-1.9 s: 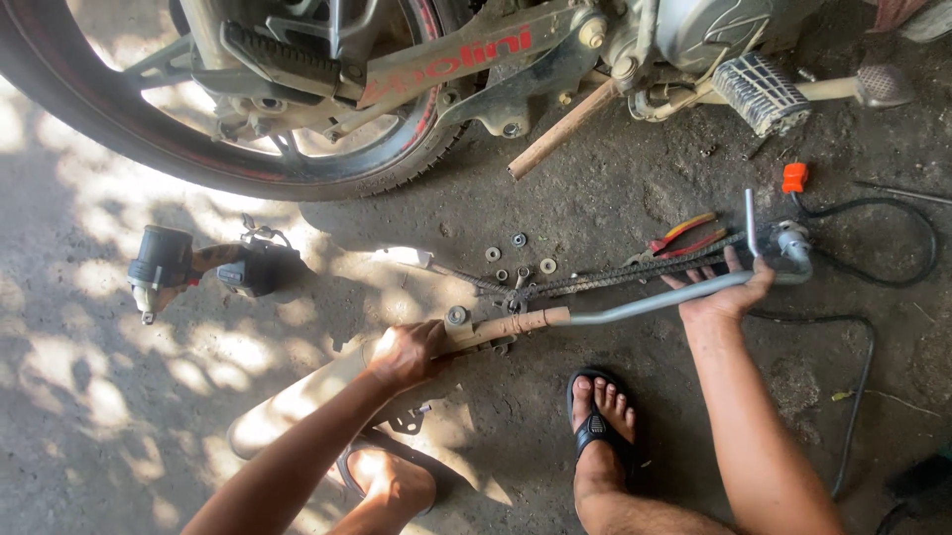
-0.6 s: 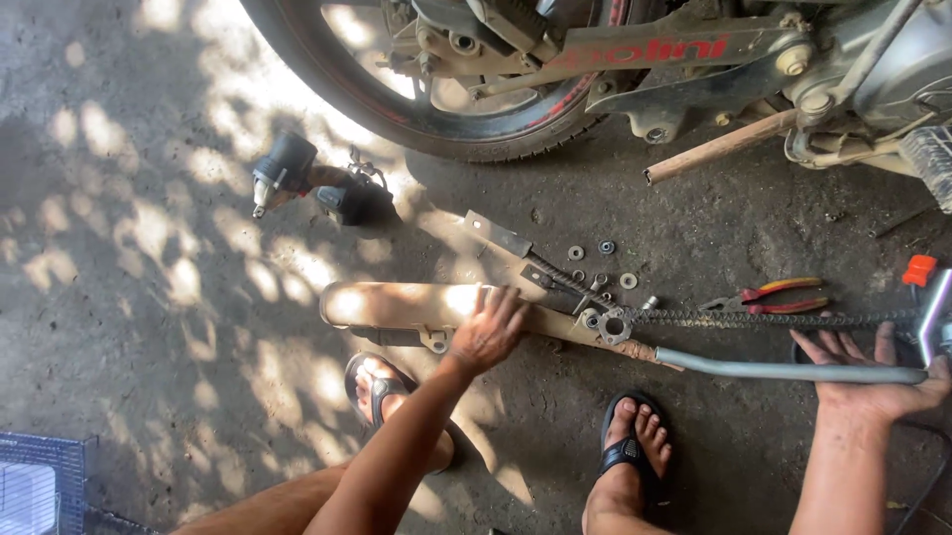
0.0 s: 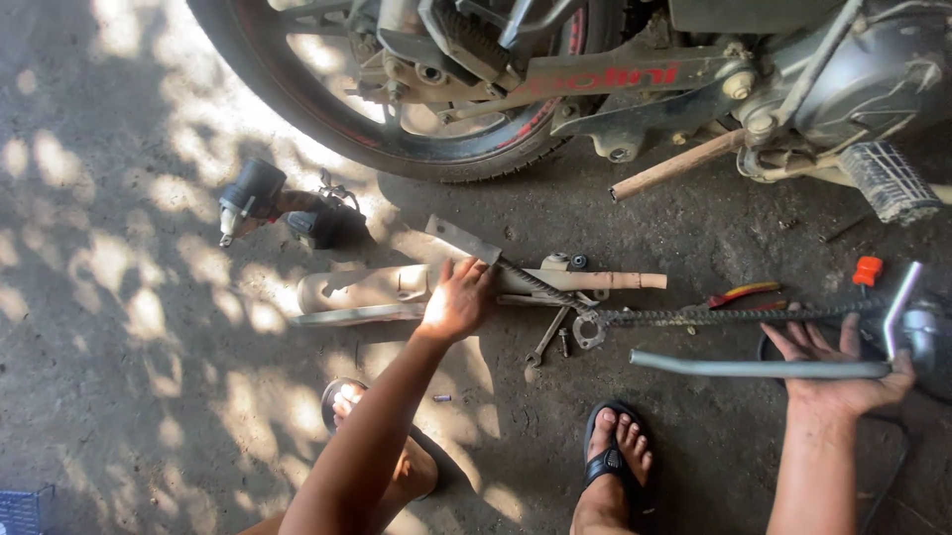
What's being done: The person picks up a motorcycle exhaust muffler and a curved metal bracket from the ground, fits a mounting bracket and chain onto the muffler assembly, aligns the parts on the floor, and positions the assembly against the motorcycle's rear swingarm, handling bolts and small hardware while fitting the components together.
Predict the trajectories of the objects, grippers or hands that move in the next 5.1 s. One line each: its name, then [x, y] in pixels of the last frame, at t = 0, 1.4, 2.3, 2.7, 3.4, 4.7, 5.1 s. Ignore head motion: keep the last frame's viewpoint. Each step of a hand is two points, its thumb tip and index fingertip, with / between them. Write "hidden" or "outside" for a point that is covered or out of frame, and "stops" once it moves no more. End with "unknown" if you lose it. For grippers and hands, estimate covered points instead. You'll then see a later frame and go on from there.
curved silver pipe with rebar bracket frame: [766, 367] [857, 349] [838, 337] [842, 342] [839, 343] [837, 351] [839, 353]
left hand: [485, 294]/[491, 261] [497, 301]/[517, 294] [524, 320]/[533, 325] [519, 325]/[527, 330] [528, 323]/[535, 327] stops
right hand: [914, 353]/[849, 313] outside outside/[920, 351] outside/[933, 355] [945, 398]/[914, 347] [922, 399]/[882, 357] [933, 405]/[901, 367]

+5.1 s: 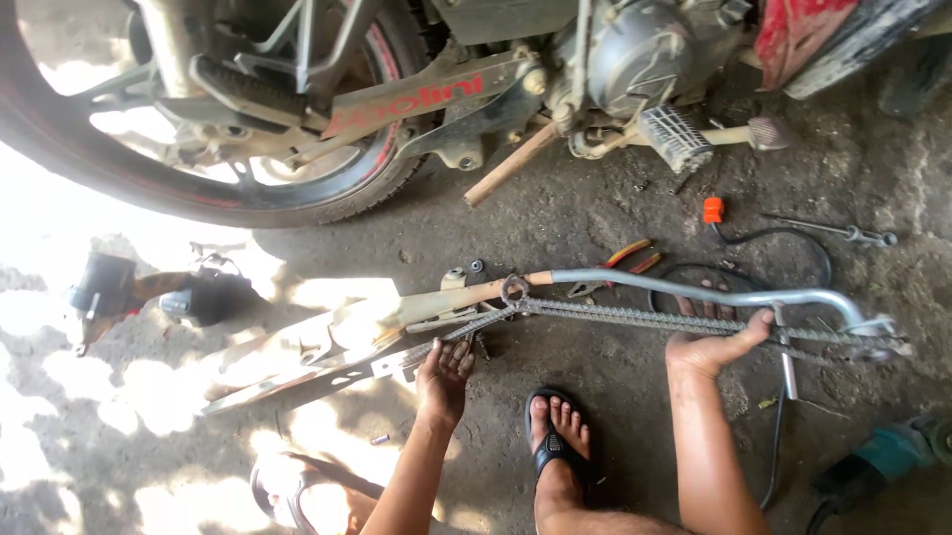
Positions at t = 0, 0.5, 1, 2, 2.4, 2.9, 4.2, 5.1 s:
curved silver pipe with rebar bracket frame: [696, 294] [681, 290] [667, 285] [626, 280] [619, 287] [602, 295] [616, 296] [653, 284]
left hand: [435, 342]/[444, 338] [437, 344]/[439, 339] [419, 353]/[419, 347] [365, 366]/[372, 358] [354, 373]/[359, 363] [343, 373]/[329, 369] [312, 354]/[299, 343] [313, 357]/[322, 338]
right hand: [770, 318]/[748, 292] [777, 318]/[751, 287] [752, 303]/[725, 278] [684, 278]/[674, 261] [679, 274]/[679, 268] [683, 275]/[675, 262] [674, 256]/[689, 284] [694, 264]/[728, 275]

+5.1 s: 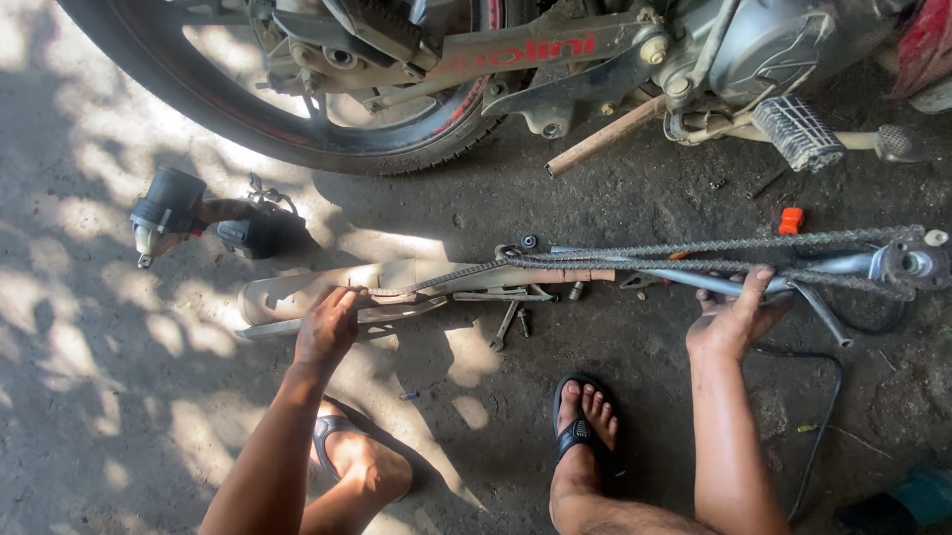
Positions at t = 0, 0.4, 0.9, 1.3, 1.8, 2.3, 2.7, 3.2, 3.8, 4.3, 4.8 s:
curved silver pipe with rebar bracket frame: [714, 284] [711, 286] [711, 296] [713, 301] [711, 303] [714, 300] [721, 294] [720, 290] [717, 323] [700, 327] [685, 326]
left hand: [352, 308]/[362, 290] [351, 311]/[362, 292] [346, 300]/[359, 290] [347, 298]/[364, 290] [349, 289]/[365, 288] [352, 279]/[364, 289] [351, 281]/[364, 282] [351, 284]/[366, 285] [351, 318]/[364, 304] [351, 317]/[363, 300] [362, 312]/[369, 311]
right hand: [760, 270]/[789, 289] [744, 281]/[753, 275] [674, 293]/[690, 278] [632, 296]/[643, 281] [603, 303]/[623, 276] [608, 293]/[629, 274] [609, 289]/[632, 269] [606, 288]/[631, 268] [611, 307]/[622, 289] stops

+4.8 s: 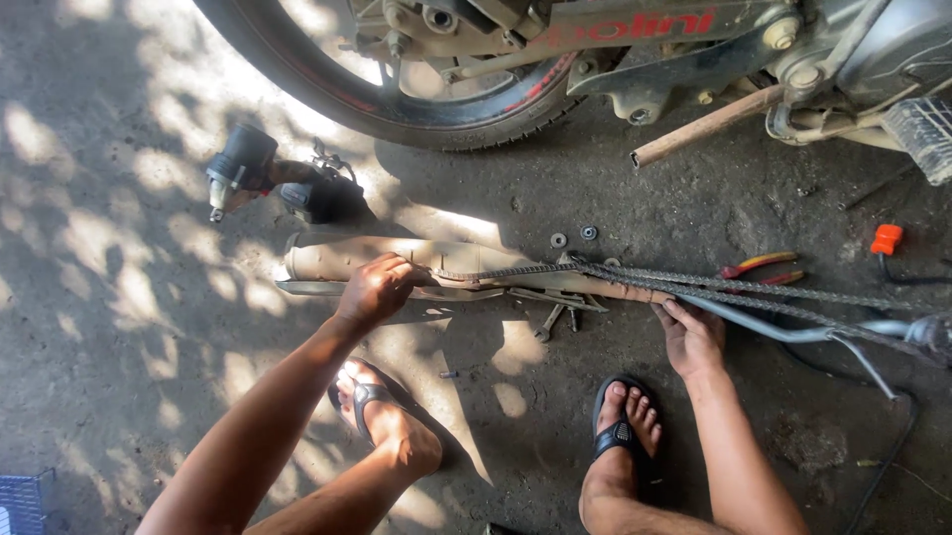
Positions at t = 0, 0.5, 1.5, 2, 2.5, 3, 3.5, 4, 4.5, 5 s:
curved silver pipe with rebar bracket frame: [766, 328] [756, 320] [736, 292] [731, 294] [719, 295] [714, 293] [707, 296] [711, 299] [722, 290] [743, 296]
small dark bolt: [573, 320] [573, 320] [577, 333] [451, 307] [409, 290] [399, 276] [394, 273] [396, 268] hidden hidden
left hand: [418, 276]/[425, 276] [409, 274]/[418, 256] [403, 275]/[416, 262] [402, 277]/[411, 257] [405, 271]/[410, 258] [402, 270]/[407, 258] [399, 270]/[401, 258] [399, 291]/[399, 255] [404, 279]/[401, 259] [399, 276]/[399, 256]
right hand: [672, 305]/[689, 284] [675, 304]/[686, 286] [562, 336]/[572, 334] [447, 312]/[443, 303] [423, 301]/[420, 291] [416, 288]/[413, 286] [419, 289]/[416, 293] [421, 279]/[417, 285] [532, 359]/[532, 351] [771, 295]/[743, 285]

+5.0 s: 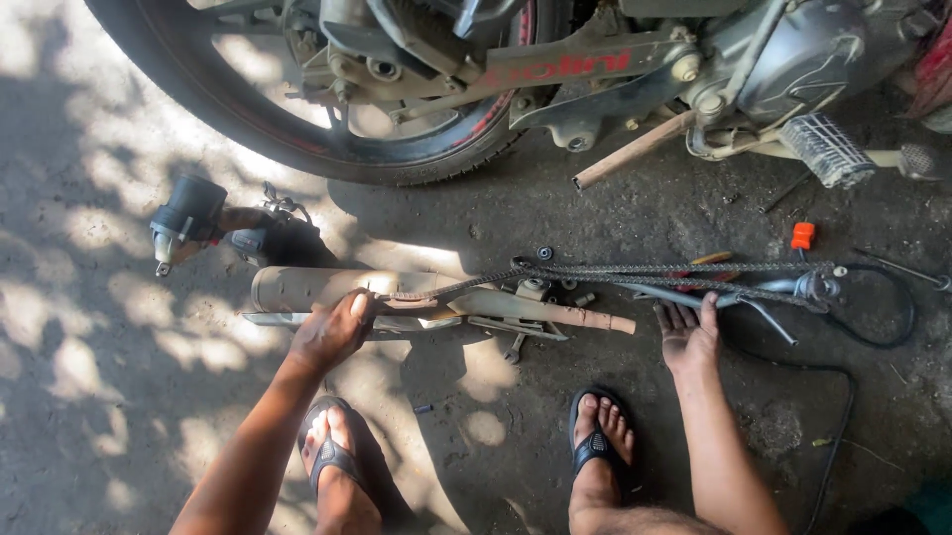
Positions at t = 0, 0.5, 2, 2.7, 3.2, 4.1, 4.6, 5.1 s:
curved silver pipe with rebar bracket frame: [692, 302] [706, 290] [720, 325] [722, 349] [730, 354] [718, 357] stops
left hand: [370, 317]/[369, 296] [370, 323]/[367, 294] [364, 312]/[361, 295] [366, 294]/[364, 285] [367, 320]/[365, 300] [363, 313]/[357, 291] stops
right hand: [716, 298]/[692, 291] [764, 288]/[727, 278] [822, 313]/[788, 286] [818, 361]/[786, 331] [837, 366]/[805, 334] [833, 384]/[801, 347] [834, 369]/[801, 346] [822, 361]/[800, 356]

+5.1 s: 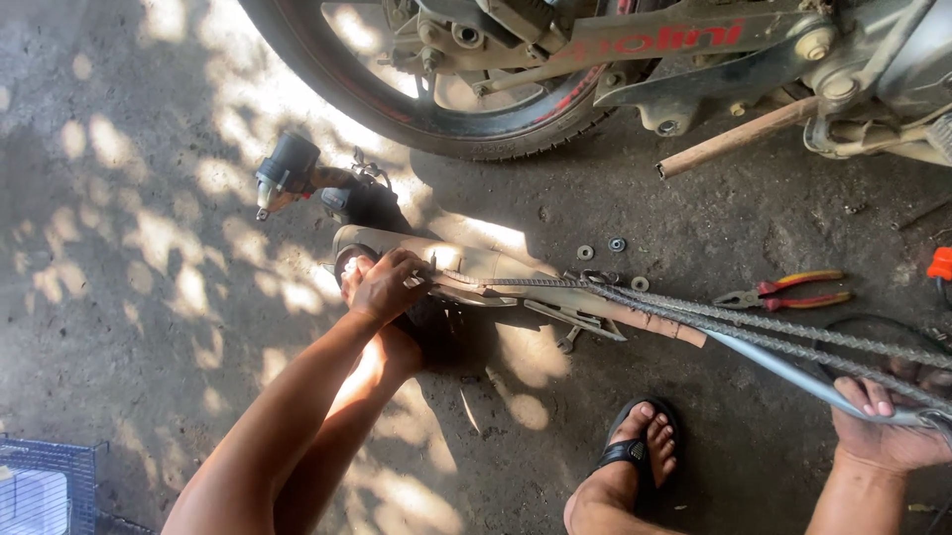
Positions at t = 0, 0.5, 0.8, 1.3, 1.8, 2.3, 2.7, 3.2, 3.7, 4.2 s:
dusty tan exhaust muffler: [483, 276] [480, 284] [475, 281] [474, 278] [471, 291] [473, 290] [463, 287] [465, 273] [470, 277] [474, 271]
curved silver pipe with rebar bracket frame: [818, 389] [815, 397] [813, 396] [820, 403] [805, 415] [792, 425] [790, 396] [794, 348] [759, 383] [771, 346]
left hand: [425, 286]/[420, 268] [473, 275]/[467, 240] [561, 288]/[576, 256] [555, 331]/[568, 294] [557, 341]/[564, 307] [563, 339]/[574, 293] [558, 313]/[566, 289] [544, 286]/[557, 270] [574, 324]/[588, 264] [585, 302]/[584, 246]
right hand: outside/[929, 402] outside/[940, 400] outside/[946, 401] outside/[949, 415] outside/[932, 435] outside/[880, 439] outside/[897, 433] [912, 397]/[877, 355] [859, 434]/[838, 403] [902, 399]/[857, 372]

